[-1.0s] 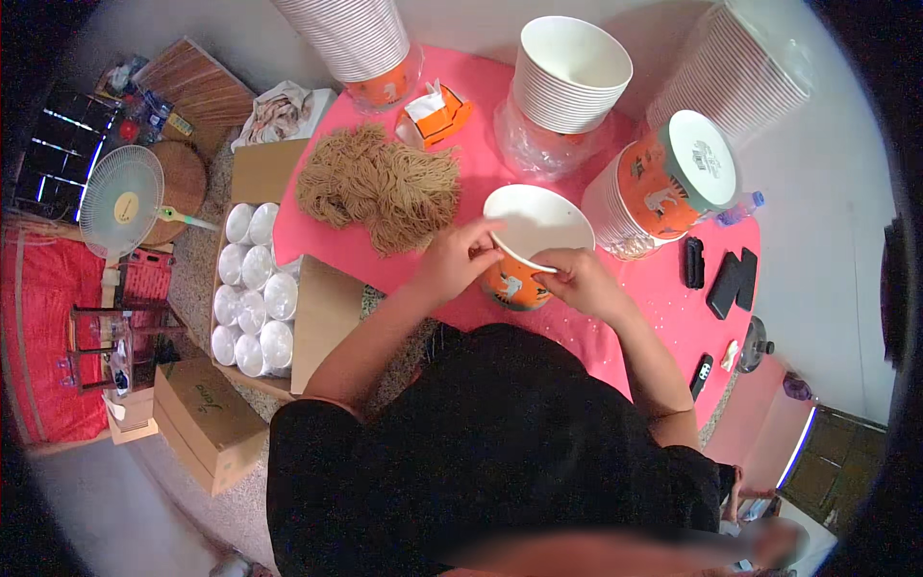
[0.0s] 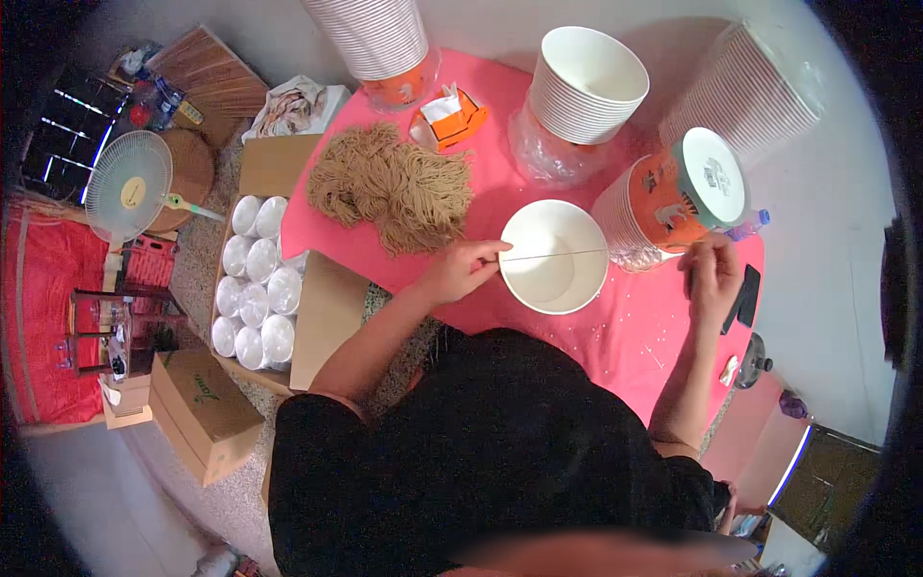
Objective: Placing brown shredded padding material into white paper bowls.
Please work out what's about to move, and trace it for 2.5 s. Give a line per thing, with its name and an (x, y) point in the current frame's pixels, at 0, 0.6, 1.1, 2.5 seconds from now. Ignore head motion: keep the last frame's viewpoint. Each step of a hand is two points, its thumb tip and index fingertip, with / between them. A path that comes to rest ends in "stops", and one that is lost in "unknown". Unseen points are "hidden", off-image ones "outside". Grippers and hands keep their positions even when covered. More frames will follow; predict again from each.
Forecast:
strand of brown twine: (588, 251) (586, 273) (527, 276) (530, 260)
left hand: (496, 266)/(506, 249) (475, 267)/(493, 262) (493, 253)/(504, 246) (520, 275)/(518, 274)
right hand: (703, 241)/(697, 243) (716, 275)/(719, 275) (555, 285)/(554, 268) (544, 255)/(544, 252)

